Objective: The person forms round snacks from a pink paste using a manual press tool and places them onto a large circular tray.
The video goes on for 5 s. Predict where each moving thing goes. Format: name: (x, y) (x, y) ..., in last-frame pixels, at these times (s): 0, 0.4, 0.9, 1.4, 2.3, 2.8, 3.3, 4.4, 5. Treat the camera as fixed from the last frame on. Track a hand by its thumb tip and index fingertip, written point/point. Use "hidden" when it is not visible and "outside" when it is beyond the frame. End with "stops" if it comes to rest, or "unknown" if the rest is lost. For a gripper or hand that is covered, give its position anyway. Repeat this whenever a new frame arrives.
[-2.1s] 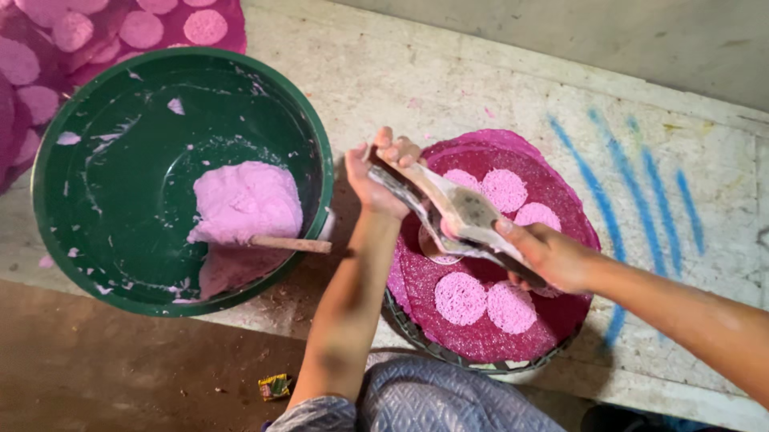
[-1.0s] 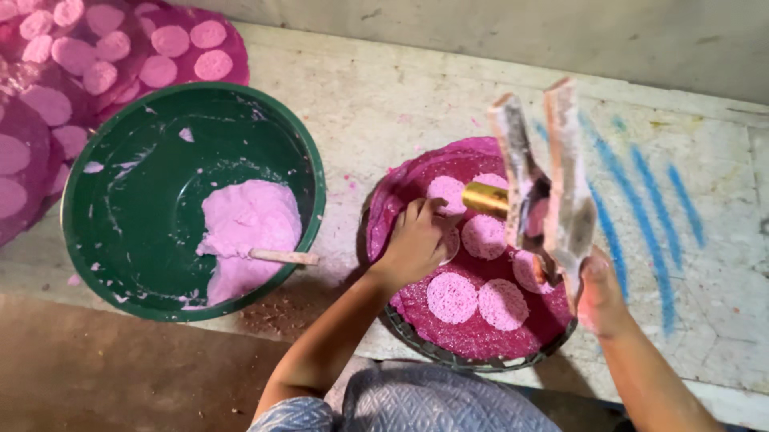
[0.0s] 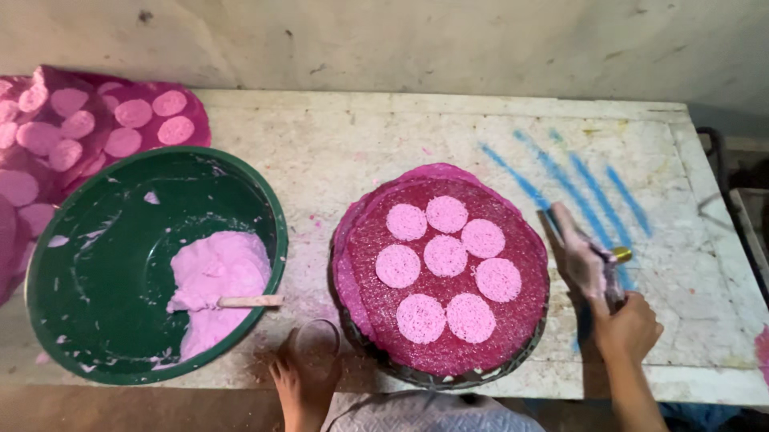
manual press with brass nozzle: (591, 264) (591, 271) (591, 271) (591, 271) (591, 271) (591, 271) (591, 271) (616, 251) (411, 268)
small white ring mold: (317, 342) (317, 341) (316, 339) (316, 339) (316, 339) (316, 339) (316, 339) (394, 289) (391, 293)
dark magenta mesh sheet with eight pink rounds: (447, 271) (447, 271) (433, 269) (433, 265) (629, 184) stops
round woven tray lined with magenta sheets: (440, 280) (440, 280) (440, 280) (440, 280) (440, 280) (436, 276) (453, 262) (453, 253) (453, 253)
left hand: (339, 356)/(295, 329) (339, 291)/(338, 271) (349, 250)/(343, 238) (360, 231)/(352, 230) (556, 177)/(543, 163) (352, 346)/(374, 318) (360, 302)/(386, 282) (387, 325)/(389, 317) (290, 230)/(319, 240)
right hand: (590, 289)/(619, 297) (554, 264)/(565, 250) (512, 239)/(517, 236) (517, 231)/(521, 229) (698, 181)/(714, 158) (533, 291)/(526, 279) (516, 307)/(514, 291) (601, 322)/(581, 307) (452, 262)/(479, 302)

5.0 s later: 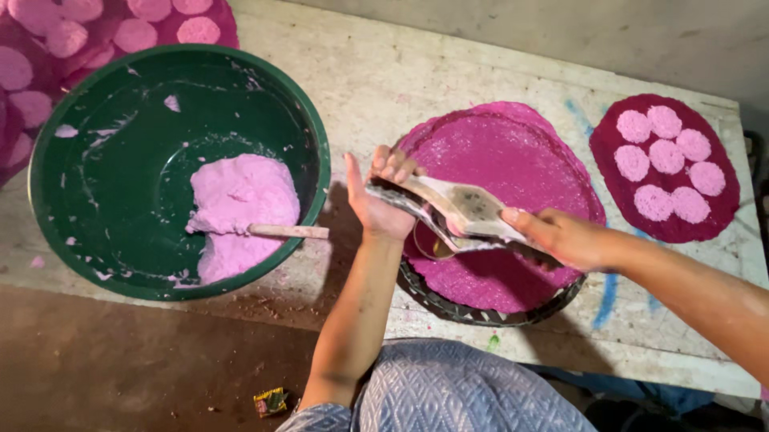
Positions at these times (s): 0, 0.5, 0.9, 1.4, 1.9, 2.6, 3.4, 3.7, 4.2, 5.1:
manual press with brass nozzle: (464, 216) (451, 215) (432, 208) (518, 175) (499, 409) (163, 260) (83, 241) (83, 226) (140, 221) (133, 252)
wooden-handled paste spatula: (274, 230) (274, 230) (274, 230) (274, 230) (274, 230) (256, 237) (236, 244) (264, 264) (163, 192) (168, 232)
left hand: (345, 153)/(378, 168) (349, 165)/(373, 182) (326, 154)/(354, 173) (450, 190)/(453, 154) outside/(487, 399) (156, 324)/(185, 291) (90, 227)/(46, 218) (86, 217)/(43, 195) (155, 231)/(117, 193) (133, 241)/(95, 196)
right hand: (511, 215)/(527, 261) (492, 218)/(513, 248) (474, 216)/(491, 240) (573, 198)/(569, 207) outside/(564, 403) (231, 154)/(186, 105) (270, 249)/(247, 242) (283, 257)/(281, 249) (202, 190)/(202, 187) (228, 228)/(223, 221)

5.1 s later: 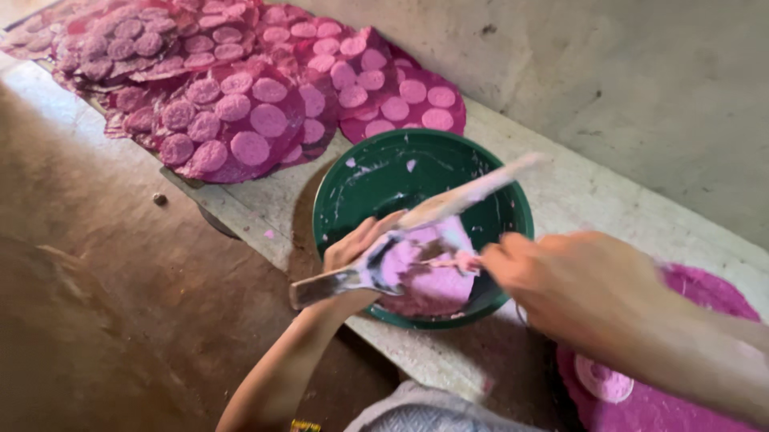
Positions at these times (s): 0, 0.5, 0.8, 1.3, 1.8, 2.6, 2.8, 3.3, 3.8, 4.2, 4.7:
manual press with brass nozzle: (384, 256) (381, 252) (367, 235) (364, 221) (346, 192) (636, 418) (658, 419) (732, 397) (685, 368) (698, 360) outside
small white ring mold: (604, 373) (604, 373) (604, 373) (604, 373) (604, 373) (604, 373) (604, 373) (604, 373) (604, 373) (604, 373) (625, 373)
wooden-handled paste spatula: (466, 262) (458, 252) (455, 258) (458, 264) (458, 277) (463, 268) stops
left hand: (403, 251)/(398, 210) (399, 246)/(396, 207) (396, 237)/(386, 211) (390, 220)/(374, 204) (367, 196)/(357, 181) (595, 430)/(624, 412) outside/(665, 423) (649, 266)/(731, 257) (616, 252)/(636, 267) (642, 232)/(686, 249) (617, 399)/(644, 335)
right hand: (526, 281)/(516, 273) (515, 277)/(496, 258) (501, 282)/(470, 253) (472, 281)/(457, 263) (463, 289)/(453, 286) outside outside/(724, 428) outside (735, 424)/outside outside outside

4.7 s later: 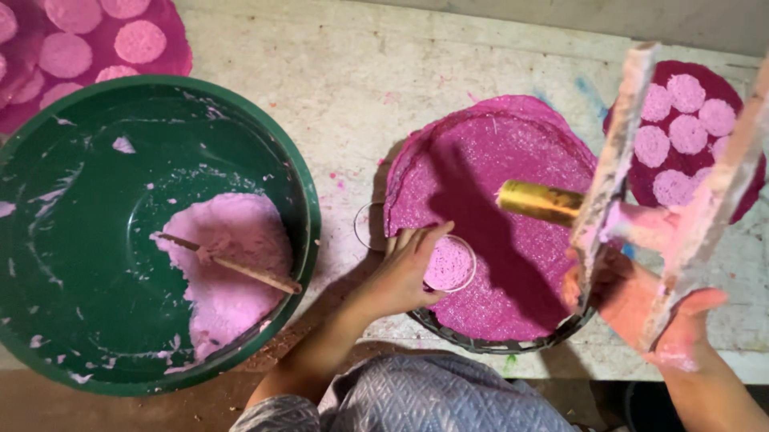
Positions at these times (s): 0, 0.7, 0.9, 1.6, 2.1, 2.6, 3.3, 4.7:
manual press with brass nozzle: (643, 226) (502, 229) (490, 188) (470, 163) (463, 175) (468, 157) (594, 145) (512, 138)
small white ring mold: (447, 264) (441, 197) (441, 197) (441, 197) (441, 197) (441, 197) (453, 196) (473, 165)
left hand: (446, 294)/(449, 221) (376, 129)/(452, 105) (355, 99)/(388, 114) (360, 91)/(377, 106) (356, 102)/(376, 114) (358, 86)/(378, 99) (461, 223)/(441, 155) (430, 75)/(438, 93)
right hand: (731, 295)/(590, 245) (568, 241)/(524, 272) (550, 194)/(532, 237) (509, 176)/(522, 203) (509, 187)/(511, 221) (505, 170)/(508, 195) (652, 200)/(573, 196) (553, 139)/(570, 179)

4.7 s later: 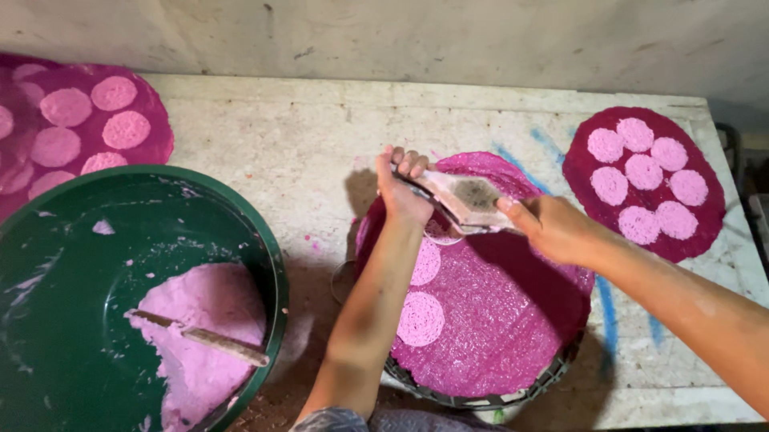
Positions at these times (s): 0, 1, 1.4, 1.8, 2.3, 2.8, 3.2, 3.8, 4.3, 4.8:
manual press with brass nozzle: (466, 202) (462, 219) outside outside (43, 394) outside outside outside (47, 408) (61, 424)
wooden-handled paste spatula: (204, 336) (204, 336) (204, 336) (204, 336) (204, 336) (201, 307) (224, 376) (177, 362) (112, 401) (125, 409)
left hand: (386, 149)/(395, 164) (458, 274)/(452, 252) outside outside (89, 430)/(112, 409) (40, 407)/outside (20, 400)/outside (61, 416)/(1, 391) (93, 406)/(67, 377) (103, 409)/(71, 373)
right hand: (502, 202)/(526, 236) (523, 271)/(527, 243) outside outside (91, 323)/(38, 267) (222, 306)/(195, 299) (246, 376)/(217, 367) (161, 381)/(170, 369) outside outside

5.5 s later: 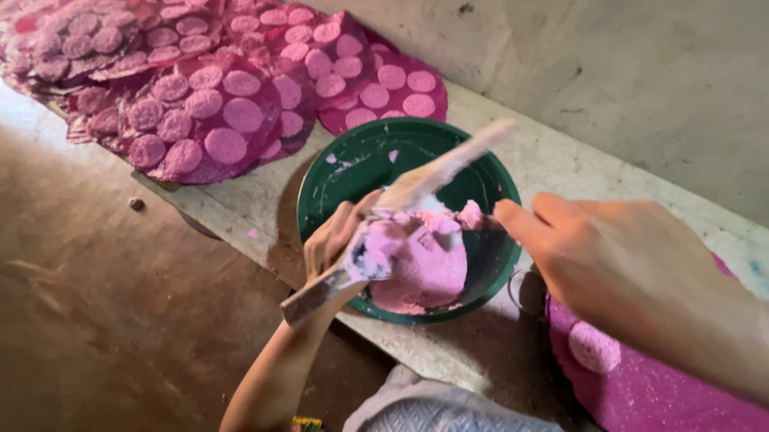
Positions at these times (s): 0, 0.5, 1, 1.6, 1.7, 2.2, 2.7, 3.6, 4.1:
manual press with brass nozzle: (367, 246) (357, 229) (347, 202) (310, 168) (345, 191) (541, 330) (673, 387) outside (712, 375)
round woven tray lined with magenta sheets: (655, 350) (655, 350) (655, 350) (655, 350) (655, 350) (655, 350) (655, 350) (667, 335) (703, 307)
wooden-handled paste spatula: (471, 221) (450, 242) (450, 262) (425, 270) (427, 287) stops
left hand: (394, 231)/(372, 191) (383, 227)/(376, 205) (373, 211)/(359, 186) (345, 192)/(337, 174) (379, 225)/(378, 200) (522, 352)/(522, 325) (639, 412)/(658, 383) (546, 311)/(542, 297) (642, 251)/(715, 241)
right hand: (564, 255)/(531, 231) (509, 273)/(477, 241) (467, 279)/(450, 249) (453, 282)/(435, 243) (462, 247)/(451, 201) (638, 384)/(684, 322) outside/(700, 367) outside/(741, 415) outside/(682, 430)

